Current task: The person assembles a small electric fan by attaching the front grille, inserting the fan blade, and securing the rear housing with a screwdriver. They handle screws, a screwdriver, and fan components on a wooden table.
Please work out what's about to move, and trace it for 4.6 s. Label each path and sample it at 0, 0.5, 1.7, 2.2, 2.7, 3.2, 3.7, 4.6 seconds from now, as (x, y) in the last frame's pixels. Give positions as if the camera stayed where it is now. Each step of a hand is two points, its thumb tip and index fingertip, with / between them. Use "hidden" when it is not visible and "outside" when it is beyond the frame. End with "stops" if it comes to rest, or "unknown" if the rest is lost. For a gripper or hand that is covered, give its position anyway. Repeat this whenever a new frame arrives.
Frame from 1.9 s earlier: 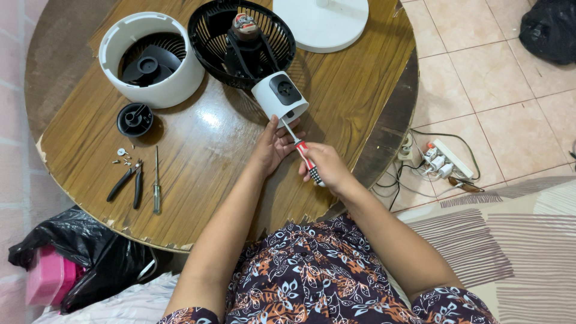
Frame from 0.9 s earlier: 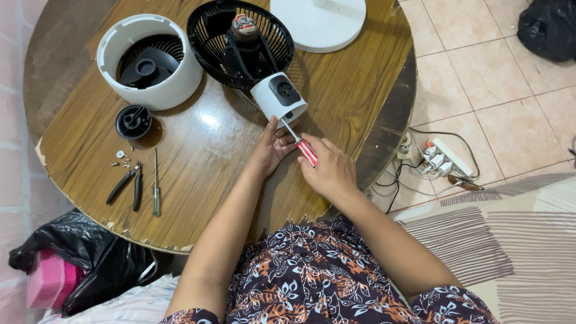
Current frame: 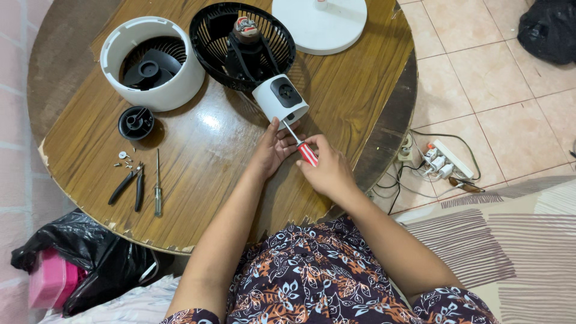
right hand: (299, 162)/(309, 140) (305, 159)/(308, 151) (314, 145)/(301, 151) (304, 163)/(309, 137) (310, 150)/(296, 151) (307, 153)/(309, 142) (308, 161)/(312, 140) (300, 159)/(308, 138)

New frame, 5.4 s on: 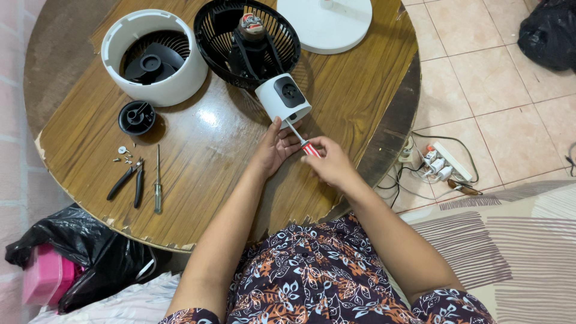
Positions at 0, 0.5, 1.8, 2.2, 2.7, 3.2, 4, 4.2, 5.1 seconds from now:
right hand: (305, 158)/(308, 145) (310, 159)/(314, 136) (312, 163)/(314, 143) (318, 152)/(305, 148) (308, 164)/(313, 137) (309, 166)/(314, 141) (305, 163)/(312, 140) (312, 149)/(302, 145) (306, 163)/(308, 147)

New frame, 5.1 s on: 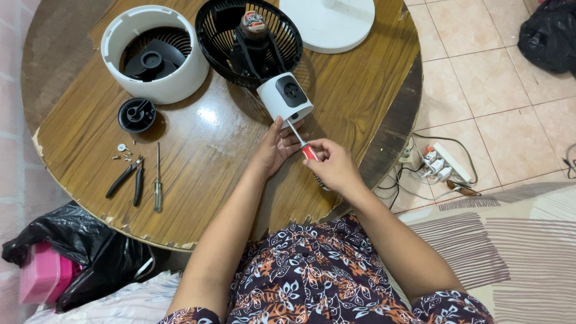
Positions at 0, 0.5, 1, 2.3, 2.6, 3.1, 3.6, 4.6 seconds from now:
red and white flag-pattern screwdriver: (309, 152) (312, 158) (308, 162) (287, 160) (311, 152) (344, 128) (342, 128) (329, 134)
fan head with black grille and white housing: (260, 58) (250, 58) (245, 62) (237, 70) stops
small metal screw: hidden hidden hidden (246, 136) (255, 127) (311, 141) (302, 141) (149, 184)
left hand: (278, 118)/(295, 118) (263, 119)/(291, 118) (251, 127)/(273, 128) (243, 133)/(246, 134) (252, 128)/(254, 131) (309, 142)/(308, 146) (299, 144)/(300, 145) (153, 186)/(154, 177)
right hand: (307, 162)/(309, 146) (311, 171)/(313, 153) (309, 177)/(307, 159) (287, 174)/(283, 153) (311, 163)/(313, 148) (346, 136)/(350, 125) (338, 133)/(349, 117) (154, 188)/(143, 185)

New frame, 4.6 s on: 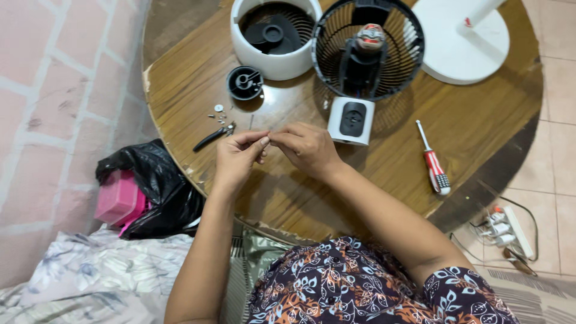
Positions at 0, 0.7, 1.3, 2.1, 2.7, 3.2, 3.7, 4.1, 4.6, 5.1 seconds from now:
red and white flag-pattern screwdriver: (432, 159) (432, 159) (432, 159) (432, 159) (431, 149) (416, 146) (405, 151) (413, 144) stops
fan head with black grille and white housing: (364, 67) (364, 67) (364, 67) (364, 67) (361, 57) (371, 55) (376, 47) (383, 43) stops
left hand: (267, 140)/(269, 133) (213, 126)/(216, 121) (228, 126)/(230, 120) (335, 127)/(331, 114) (349, 131)/(342, 110) (345, 123)/(348, 107) (365, 102)/(362, 99) (377, 100)/(367, 72) (379, 103)/(371, 74) (378, 107)/(369, 77)
right hand: (278, 142)/(272, 136) (229, 113)/(234, 109) (248, 119)/(254, 117) (398, 142)/(404, 140) (428, 155)/(436, 150) (418, 154)/(422, 147) (407, 156)/(411, 142) (416, 152)/(418, 140) (421, 148)/(423, 136) (418, 150)/(416, 140)

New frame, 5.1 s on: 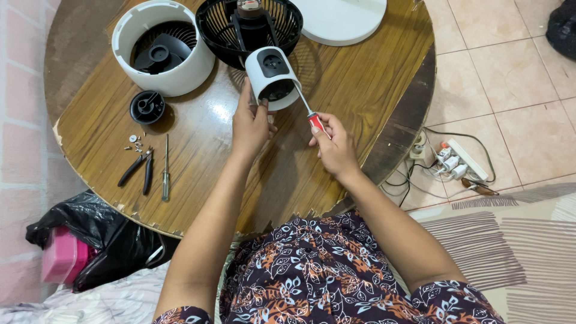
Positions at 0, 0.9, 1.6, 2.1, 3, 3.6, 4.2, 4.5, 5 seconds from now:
red and white flag-pattern screwdriver: (316, 121) (311, 137) (311, 137) (313, 137) (311, 137) (311, 138) (315, 141) stops
fan head with black grille and white housing: (255, 41) (251, 50) (248, 52) (250, 51) (248, 50) (251, 51) (255, 50) stops
left hand: (265, 102)/(246, 77) (274, 116)/(276, 112) stops
right hand: (316, 128)/(314, 118) (314, 135)/(305, 135) (315, 144)/(312, 126) (316, 141)/(309, 129) (310, 146)/(316, 125) (317, 137)/(304, 134) (319, 137)/(303, 142) (310, 139)/(306, 143) (323, 130)/(305, 136)

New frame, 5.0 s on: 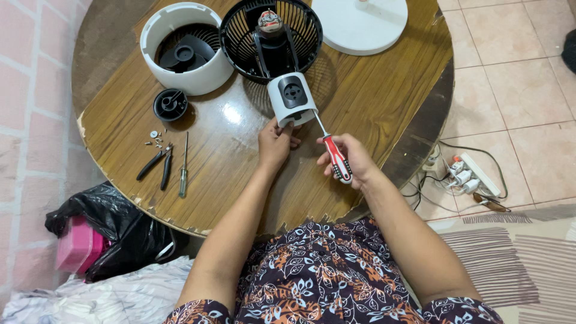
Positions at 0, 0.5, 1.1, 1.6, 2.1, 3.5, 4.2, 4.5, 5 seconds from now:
right hand: (338, 137)/(320, 142) (328, 154)/(337, 137) (324, 153)/(331, 132) (334, 144)/(317, 144) (318, 147)/(324, 135) (322, 154)/(332, 134) (325, 151)/(337, 137) (337, 144)/(323, 150) (323, 148)/(329, 143)

